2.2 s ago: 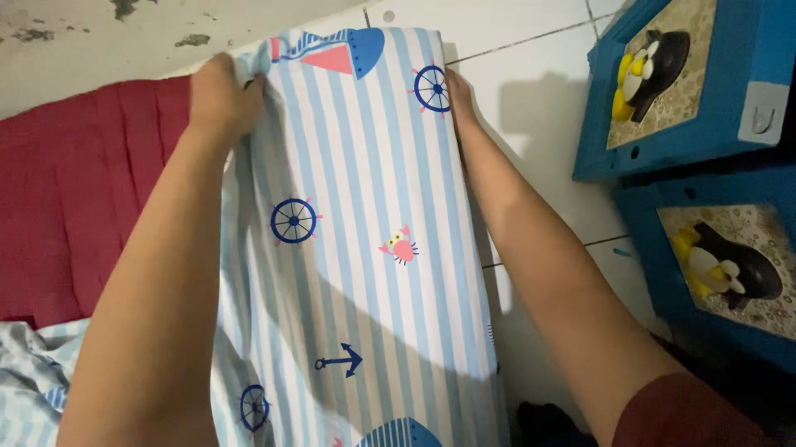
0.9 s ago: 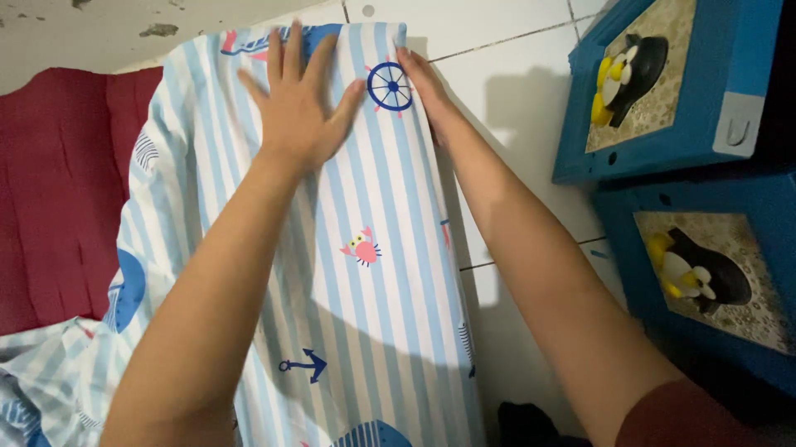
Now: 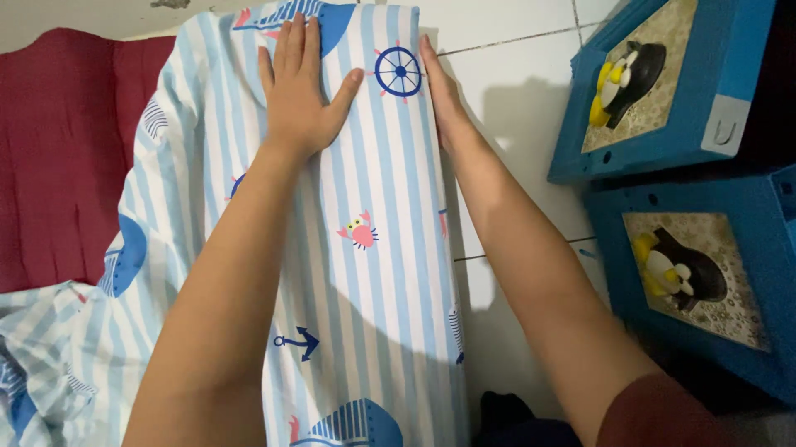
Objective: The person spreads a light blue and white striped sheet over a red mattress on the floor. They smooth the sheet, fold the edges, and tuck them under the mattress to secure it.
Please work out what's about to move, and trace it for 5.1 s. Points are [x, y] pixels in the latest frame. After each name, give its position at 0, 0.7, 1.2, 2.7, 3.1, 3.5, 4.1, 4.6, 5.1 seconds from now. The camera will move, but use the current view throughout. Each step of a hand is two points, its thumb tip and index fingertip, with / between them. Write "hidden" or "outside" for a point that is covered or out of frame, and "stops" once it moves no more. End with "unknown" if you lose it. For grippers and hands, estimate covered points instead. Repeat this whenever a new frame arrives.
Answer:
light blue and white striped sheet: [236, 298] [177, 326] [138, 344] outside outside outside outside outside outside
left hand: [356, 72]/[311, 17] [379, 194]/[348, 145] [430, 389]/[429, 340] outside/[407, 431] outside outside outside outside outside
right hand: [422, 38]/[398, 49] [422, 97]/[409, 94] [404, 290]/[450, 247] [412, 439]/[469, 404] outside outside outside outside outside

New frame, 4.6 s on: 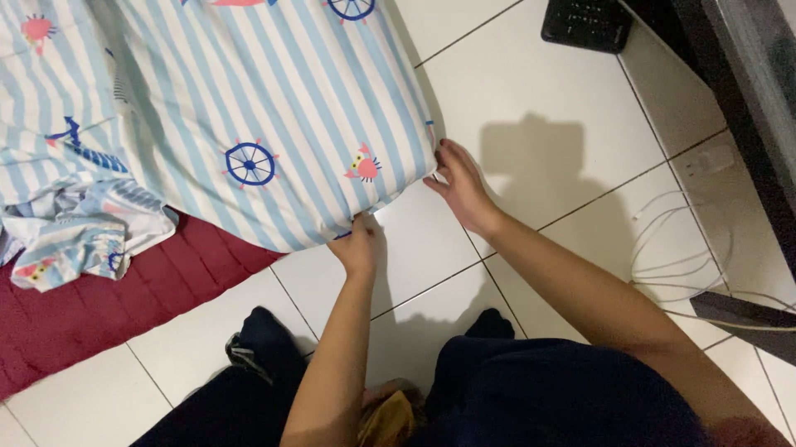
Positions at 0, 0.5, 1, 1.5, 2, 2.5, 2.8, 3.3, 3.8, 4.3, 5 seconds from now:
light blue and white striped sheet: [168, 99] [142, 87] [153, 88] [156, 93] [143, 89] [112, 75] [82, 92] [79, 92] [81, 64] [126, 79] hidden
left hand: [367, 212]/[356, 206] [404, 201]/[400, 195] [412, 207]/[397, 189] [374, 196]/[366, 195] [439, 220]/[434, 227] [323, 163]/[267, 127] [254, 185]/[185, 173] [356, 98]/[327, 50] [102, 118]/[80, 109] [100, 234]/[86, 223] unknown
right hand: [443, 148]/[441, 138] [425, 139]/[418, 129] [427, 140]/[421, 122] [427, 129]/[436, 115] [427, 114]/[430, 84] [342, 198]/[320, 135] [335, 136]/[320, 78] [326, 218]/[317, 181] [238, 157]/[215, 134] [69, 202]/[70, 185] unknown

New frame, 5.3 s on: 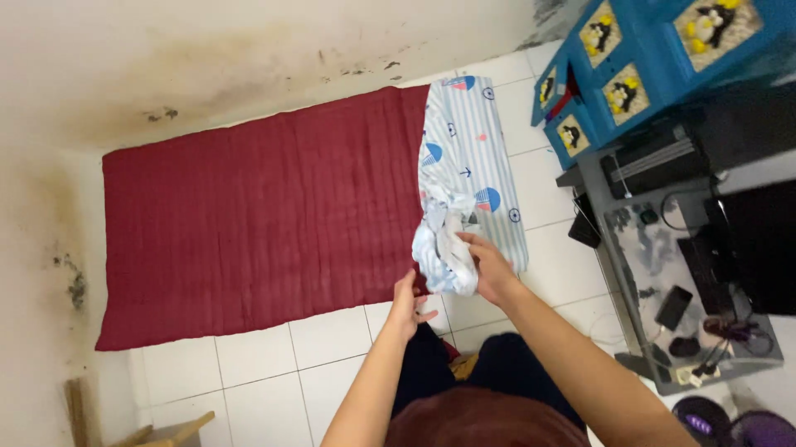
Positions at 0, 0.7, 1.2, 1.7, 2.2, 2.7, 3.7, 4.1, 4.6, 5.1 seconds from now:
light blue and white striped sheet: [463, 192] [489, 196] [491, 193] [514, 177] [506, 170] [436, 195] [316, 216] [348, 223] [362, 199] [336, 209]
left hand: [412, 269]/[411, 278] [459, 240]/[466, 222] [402, 208]/[398, 205] [474, 199]/[477, 195] [444, 154]/[450, 164] [305, 240]/[307, 222] [266, 287]/[246, 273] [257, 298]/[267, 293] [295, 253]/[282, 239] [264, 275]/[256, 263]
right hand: [463, 255]/[450, 234] [499, 251]/[496, 212] [506, 187]/[496, 177] [520, 172]/[507, 104] [470, 220]/[467, 214] [449, 175]/[434, 141] [263, 239]/[249, 230] [384, 167]/[376, 173] [305, 264]/[319, 210] [266, 273]/[250, 260]

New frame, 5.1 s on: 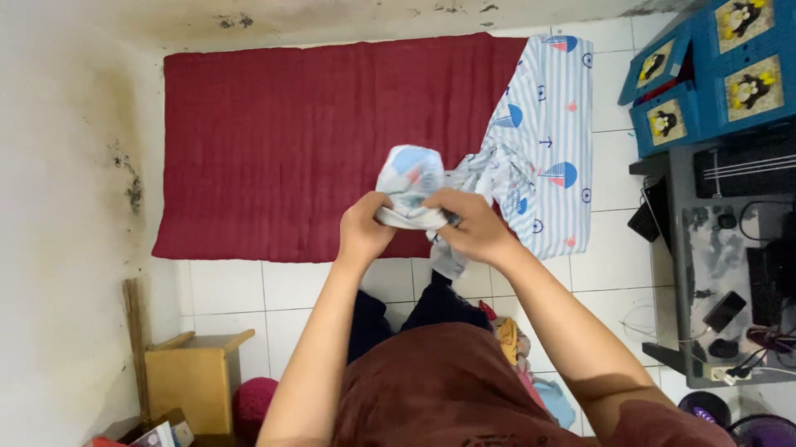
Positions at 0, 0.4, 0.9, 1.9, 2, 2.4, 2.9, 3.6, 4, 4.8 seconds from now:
light blue and white striped sheet: [504, 168] [377, 191] [325, 182] [378, 158] [382, 154] [385, 153] [369, 155] [344, 148] [342, 172] [234, 197]
left hand: [395, 220]/[391, 207] [226, 208]/[227, 208] [245, 263]/[242, 238] [259, 239]/[227, 191] [283, 243]/[271, 195] [265, 217]/[268, 221] [203, 197]/[199, 192] [259, 203]/[247, 197] [227, 189]/[234, 188] [185, 239]/[179, 229]
right hand: [431, 221]/[419, 206] [290, 256]/[276, 245] [261, 228]/[250, 211] [332, 214]/[322, 192] [271, 242]/[256, 233] [317, 238]/[324, 207] [367, 177]/[361, 178] [281, 198]/[271, 197] [338, 192]/[342, 173] [156, 256]/[157, 249]

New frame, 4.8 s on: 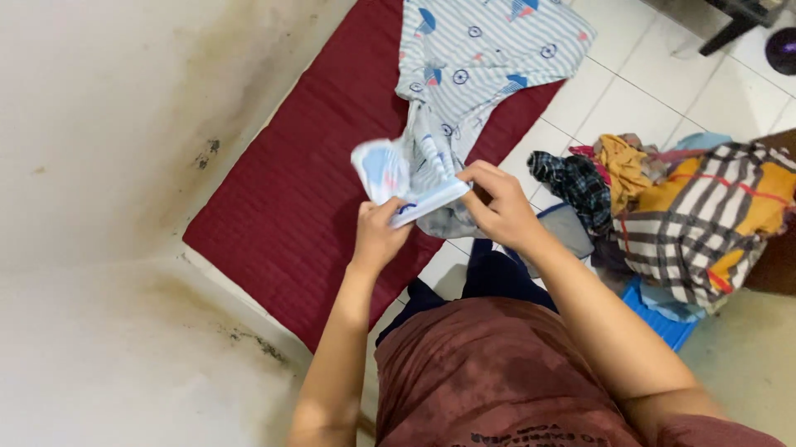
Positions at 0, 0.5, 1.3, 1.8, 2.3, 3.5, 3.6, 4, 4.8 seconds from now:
light blue and white striped sheet: [448, 106] [482, 127] [497, 106] [493, 106] [451, 128] [485, 110] [476, 119] [421, 163] [384, 200]
left hand: [414, 224]/[408, 213] [317, 218]/[308, 211] [502, 262]/[518, 252] [460, 233]/[449, 224] [330, 218]/[304, 197] [432, 245]/[421, 239] [425, 247]/[418, 244] [370, 270]/[361, 261] [301, 310]/[305, 311]
right hand: [455, 189]/[448, 188] [660, 173]/[653, 172] [480, 226]/[476, 220] [456, 280]/[455, 286] [590, 189]/[589, 182] [443, 219]/[435, 212] [438, 219]/[432, 212] [380, 276]/[368, 257] [331, 311]/[321, 287]

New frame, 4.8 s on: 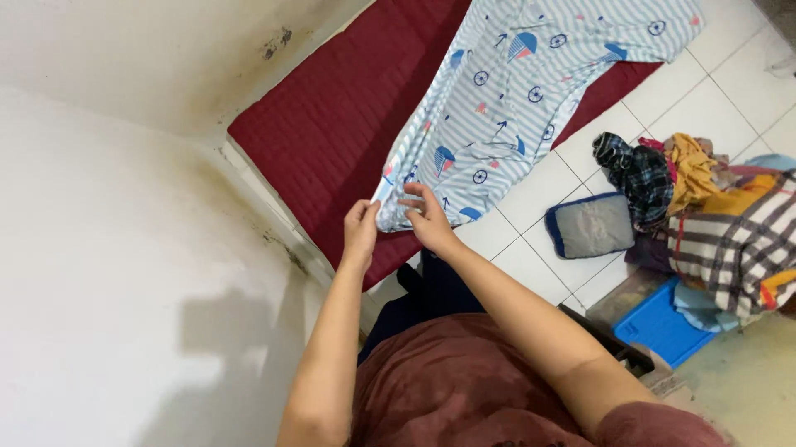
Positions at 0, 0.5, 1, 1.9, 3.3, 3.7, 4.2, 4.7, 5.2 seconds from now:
light blue and white striped sheet: [504, 106] [506, 70] [480, 52] [372, 53] [397, 139] [384, 136] [391, 140] [364, 138] [363, 136]
left hand: [377, 205]/[381, 208] [379, 182]/[373, 175] [343, 161]/[339, 152] [230, 124]/[227, 125] [256, 136]/[254, 141] [251, 144]/[255, 151] [254, 160]/[248, 155] [254, 151]/[258, 151] [254, 153]/[255, 154]
right hand: [408, 213]/[404, 186] [386, 208]/[395, 150] [362, 215]/[382, 152] [260, 167]/[256, 162] [303, 195]/[299, 174] [296, 192]/[292, 167] [274, 160]/[267, 146] [271, 153]/[267, 137] [271, 148]/[263, 141]

